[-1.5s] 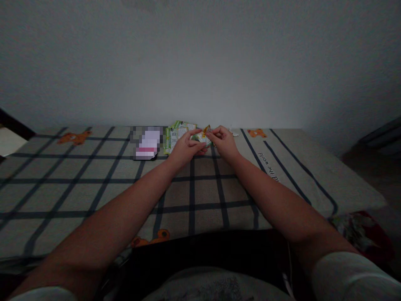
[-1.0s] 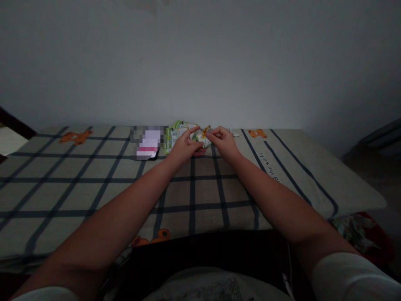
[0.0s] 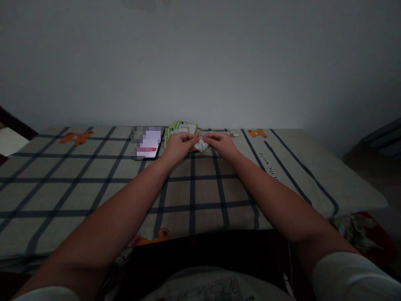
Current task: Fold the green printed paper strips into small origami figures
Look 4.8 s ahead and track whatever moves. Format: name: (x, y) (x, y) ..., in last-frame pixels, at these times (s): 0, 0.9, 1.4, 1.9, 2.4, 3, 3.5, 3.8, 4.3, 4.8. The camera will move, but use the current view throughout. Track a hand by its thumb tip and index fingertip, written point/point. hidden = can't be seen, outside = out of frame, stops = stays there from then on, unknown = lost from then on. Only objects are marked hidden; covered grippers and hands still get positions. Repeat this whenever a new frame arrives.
left hand: (203, 139)/(199, 140) (203, 141)/(196, 141) (204, 143)/(199, 146) (205, 143)/(200, 146) (204, 143)/(201, 145) (204, 141)/(200, 133) (199, 141)/(197, 128) (201, 141)/(194, 126) (203, 137)/(199, 142) (200, 133)/(197, 139)
right hand: (202, 140)/(201, 140) (201, 141)/(200, 139) (202, 138)/(201, 139) (203, 137)/(202, 138) (203, 135)/(203, 139) (202, 139)/(204, 139) (201, 140)/(204, 127) (201, 139)/(203, 127) (199, 141)/(202, 147) (197, 144)/(201, 150)

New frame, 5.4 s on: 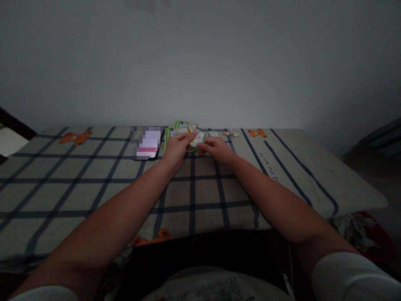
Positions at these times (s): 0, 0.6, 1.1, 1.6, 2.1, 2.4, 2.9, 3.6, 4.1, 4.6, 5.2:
left hand: (199, 133)/(196, 138) (196, 131)/(194, 133) (194, 132)/(186, 133) (196, 136)/(194, 129) (193, 134)/(194, 131) (194, 133)/(197, 131) (198, 141)/(199, 129) (200, 141)/(201, 134) stops
right hand: (195, 145)/(201, 153) (198, 143)/(203, 148) (204, 143)/(208, 143) (197, 150)/(197, 145) (202, 144)/(196, 138) (202, 141)/(198, 135) (204, 139)/(199, 133) (202, 140)/(198, 137) (201, 139)/(201, 138) (201, 138)/(201, 139) (206, 135)/(200, 135)

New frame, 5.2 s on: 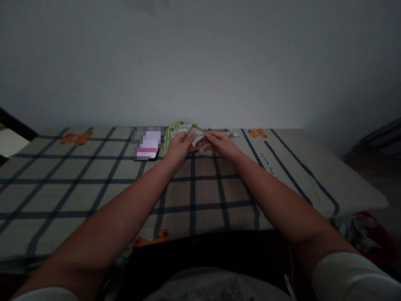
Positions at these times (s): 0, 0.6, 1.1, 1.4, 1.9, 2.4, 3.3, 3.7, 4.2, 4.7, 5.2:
folded green printed paper: (197, 137) (198, 141) (199, 143) (197, 143) (197, 144) (198, 145) (197, 144) (199, 144) (202, 144) (202, 145) (197, 140)
left hand: (199, 133)/(198, 135) (202, 136)/(199, 138) (201, 139)/(198, 140) (202, 140)/(196, 142) (201, 139)/(195, 145) (202, 140)/(197, 144) (200, 139)/(197, 145) (202, 139)/(199, 146) (205, 143)/(202, 141) (201, 148)/(201, 145) (198, 139)/(198, 143)
right hand: (206, 135)/(201, 135) (202, 142)/(201, 139) (201, 142)/(201, 141) (202, 142)/(200, 141) (201, 144)/(199, 144) (200, 145)/(200, 144) (200, 146)/(199, 144) (200, 142)/(201, 145) (205, 142)/(202, 140) (204, 143)/(197, 136) (201, 139)/(199, 139)

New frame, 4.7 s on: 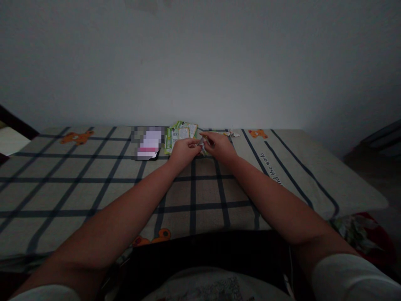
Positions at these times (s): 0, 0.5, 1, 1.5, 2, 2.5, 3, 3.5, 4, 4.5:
left hand: (201, 148)/(202, 145) (199, 139)/(199, 142) (199, 138)/(200, 139) (202, 137)/(201, 142) (204, 138)/(202, 144) (201, 143)/(199, 131) (204, 149)/(202, 135) (205, 147)/(205, 145) (202, 138)/(201, 140) (202, 136)/(200, 140)
right hand: (205, 143)/(198, 135) (202, 139)/(199, 139) (203, 138)/(201, 140) (202, 143)/(203, 141) (201, 143)/(205, 143) (200, 144)/(201, 144) stops

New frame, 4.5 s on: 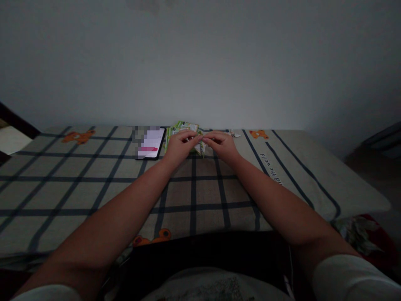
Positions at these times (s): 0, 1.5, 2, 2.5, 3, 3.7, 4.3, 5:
folded green printed paper: (200, 147) (197, 147) (202, 137) (200, 140) (203, 139) (202, 142) (201, 143) (202, 149)
left hand: (203, 137)/(201, 140) (200, 134)/(199, 139) (194, 127)/(199, 125) (196, 136)/(201, 135) (201, 137)/(203, 140) (203, 139)/(203, 144) (205, 140)/(201, 143) (207, 147)/(202, 151)

